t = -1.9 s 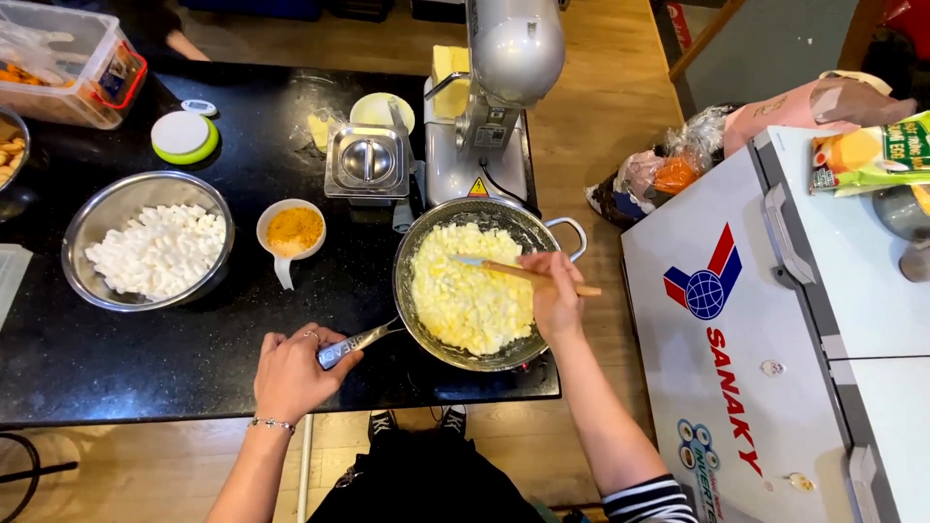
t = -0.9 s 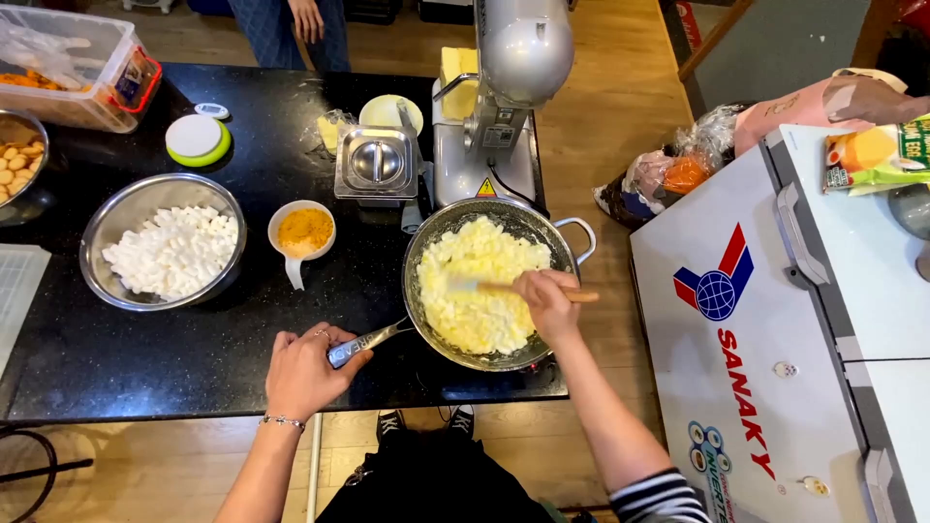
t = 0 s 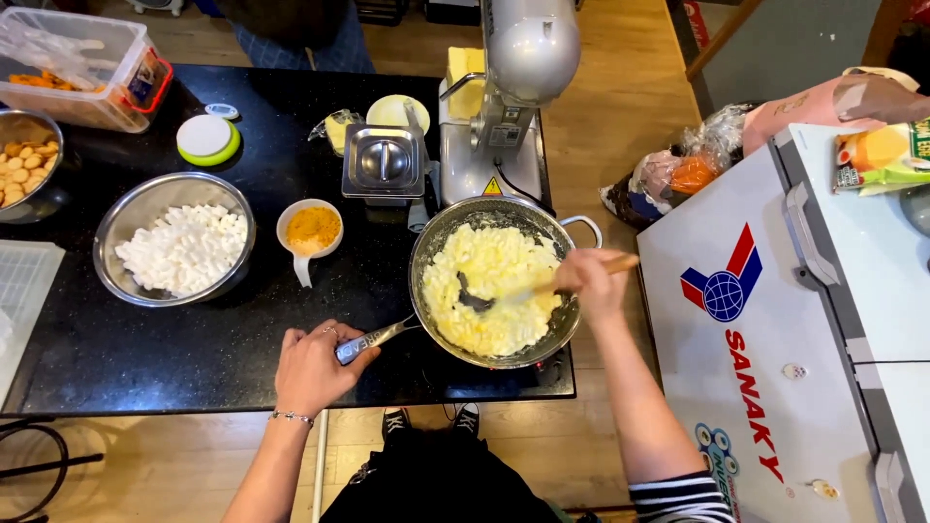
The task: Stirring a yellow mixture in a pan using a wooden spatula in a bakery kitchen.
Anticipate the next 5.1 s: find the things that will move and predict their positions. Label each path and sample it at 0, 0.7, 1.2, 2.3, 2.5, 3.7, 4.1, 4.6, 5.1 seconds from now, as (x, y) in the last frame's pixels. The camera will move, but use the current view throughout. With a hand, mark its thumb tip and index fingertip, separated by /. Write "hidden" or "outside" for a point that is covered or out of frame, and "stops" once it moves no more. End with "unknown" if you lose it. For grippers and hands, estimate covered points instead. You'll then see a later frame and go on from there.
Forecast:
wooden-handled spatula: (562, 282) (540, 295) (580, 274) (559, 281) (537, 269) (531, 264) (527, 268) (553, 274) (578, 253)
right hand: (571, 259)/(573, 285) (554, 268)/(553, 279) (583, 245)/(588, 284) (566, 251)/(569, 255) (542, 254)/(543, 262) (536, 245)/(545, 268) (534, 250)/(546, 266) (554, 248)/(562, 262) (575, 229)/(583, 256)

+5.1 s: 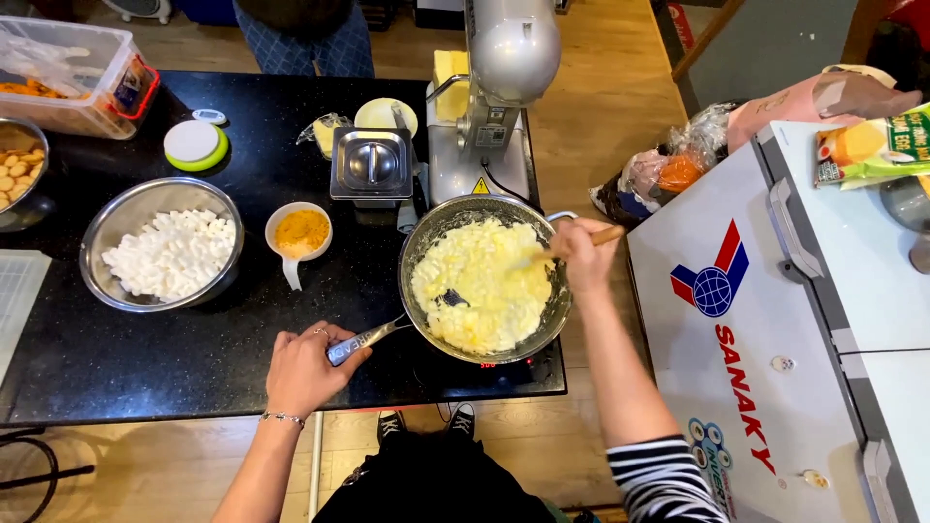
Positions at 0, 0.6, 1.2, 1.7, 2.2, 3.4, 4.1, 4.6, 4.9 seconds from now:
wooden-handled spatula: (564, 248) (514, 276) (559, 247) (522, 260) (511, 276) (512, 272) (521, 258) (532, 272) (513, 258)
right hand: (560, 225)/(569, 252) (511, 261)/(507, 263) (555, 225)/(563, 253) (525, 242)/(525, 256) (520, 254)/(534, 279) (520, 246)/(532, 277) (527, 234)/(538, 260) (529, 242)/(537, 255) (518, 236)/(534, 263)

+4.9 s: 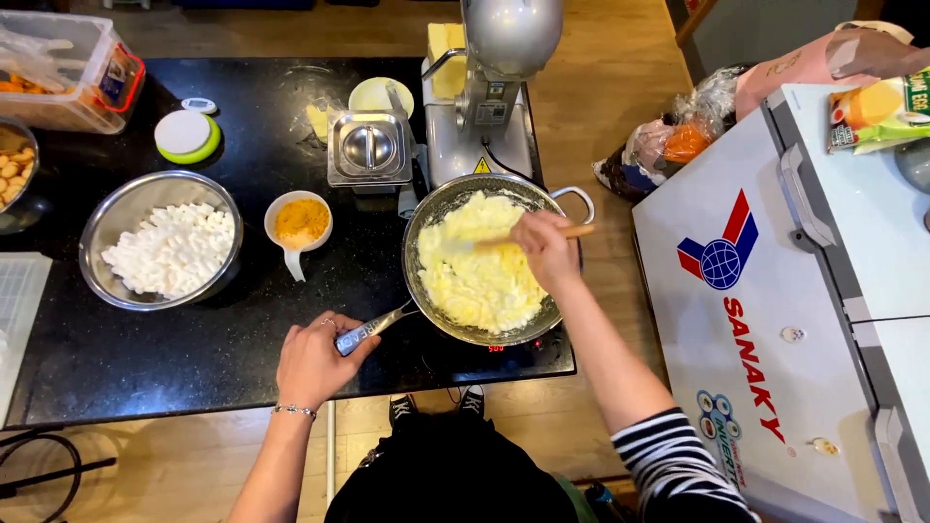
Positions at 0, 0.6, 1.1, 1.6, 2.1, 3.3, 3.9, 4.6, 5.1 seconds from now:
wooden-handled spatula: (519, 240) (573, 242) (534, 245) (566, 242) (548, 260) (506, 235) (522, 260) (557, 227) (521, 238)
right hand: (524, 217)/(541, 244) (566, 212)/(575, 234) (538, 228)/(553, 247) (571, 208)/(581, 244) (562, 232)/(578, 255) (509, 200)/(521, 232) (529, 235)/(548, 262) (557, 204)/(557, 224) (524, 220)/(541, 239)

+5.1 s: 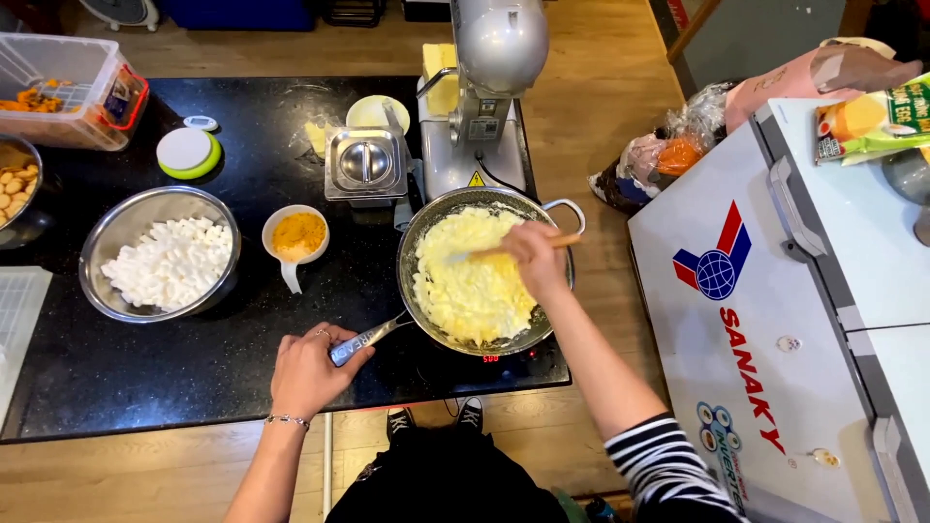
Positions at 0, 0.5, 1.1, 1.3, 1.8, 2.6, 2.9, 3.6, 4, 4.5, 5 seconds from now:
wooden-handled spatula: (511, 248) (510, 260) (547, 264) (523, 244) (506, 258) (530, 237) (559, 247) (538, 275) (545, 272) (569, 250) (540, 239)
right hand: (514, 231)/(531, 249) (510, 240)/(529, 264) (545, 231)/(551, 238) (531, 224)/(544, 245) (517, 238)/(535, 259) (541, 213)/(550, 235) (562, 214)/(578, 248) (539, 243)/(552, 252) (540, 239)/(550, 245) (572, 215)/(583, 244) (548, 213)/(550, 237)

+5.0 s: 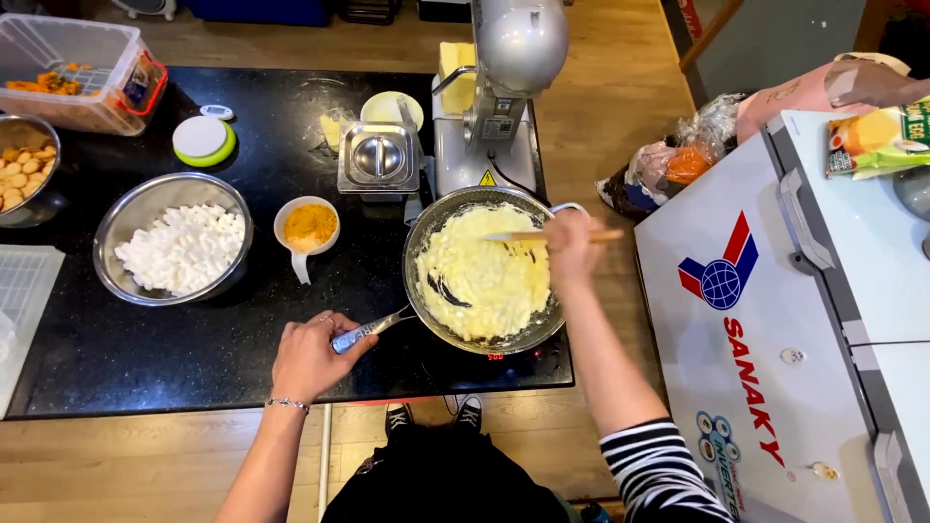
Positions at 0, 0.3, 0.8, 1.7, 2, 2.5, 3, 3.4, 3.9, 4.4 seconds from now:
wooden-handled spatula: (551, 235) (578, 240) (550, 235) (517, 262) (538, 240) (518, 259) (544, 266) (547, 263) (579, 239) (545, 243)
right hand: (560, 210)/(561, 234) (569, 207)/(579, 239) (548, 209)/(553, 239) (520, 242)/(537, 265) (548, 218)/(554, 229) (526, 237)/(545, 262) (543, 228)/(555, 243) (545, 228)/(562, 241) (575, 206)/(580, 236) (555, 222)/(565, 238)

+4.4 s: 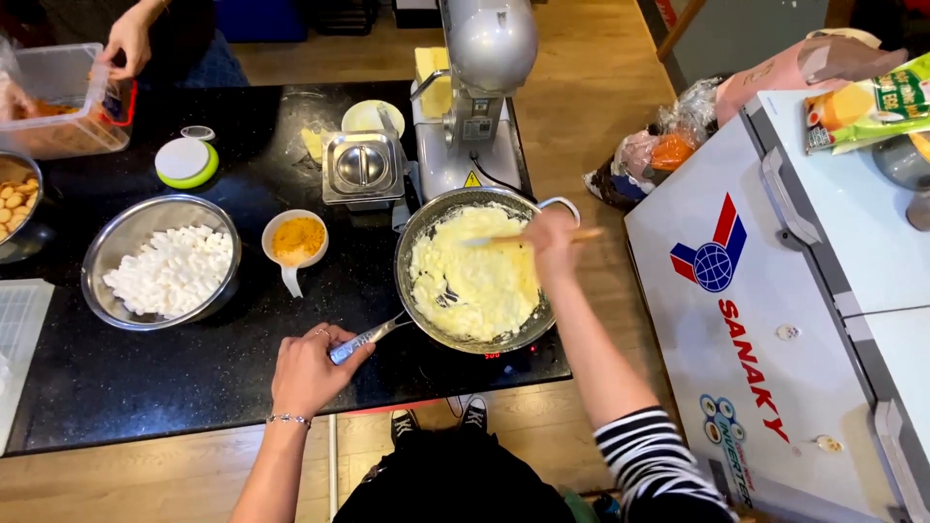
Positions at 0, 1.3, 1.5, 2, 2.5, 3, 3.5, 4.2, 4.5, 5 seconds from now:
wooden-handled spatula: (532, 238) (518, 243) (544, 255) (566, 231) (525, 237) (510, 256) (556, 253) (519, 264) (512, 242) (517, 262)
left hand: (371, 350)/(354, 347) (373, 347)/(356, 343) (369, 349)/(356, 341) (370, 345)/(356, 340) (374, 345)/(357, 343) (374, 344)/(359, 342) (372, 344)/(357, 340) (370, 340)/(351, 323) (369, 339)/(354, 333) (370, 339)/(352, 338)
right hand: (540, 217)/(551, 232) (531, 210)/(540, 242) (545, 211)/(562, 229) (569, 189)/(578, 223) (541, 206)/(552, 231) (517, 222)/(535, 245) (561, 216)/(570, 229) (525, 235)/(545, 254) (513, 227)/(529, 237) (514, 234)/(529, 238)

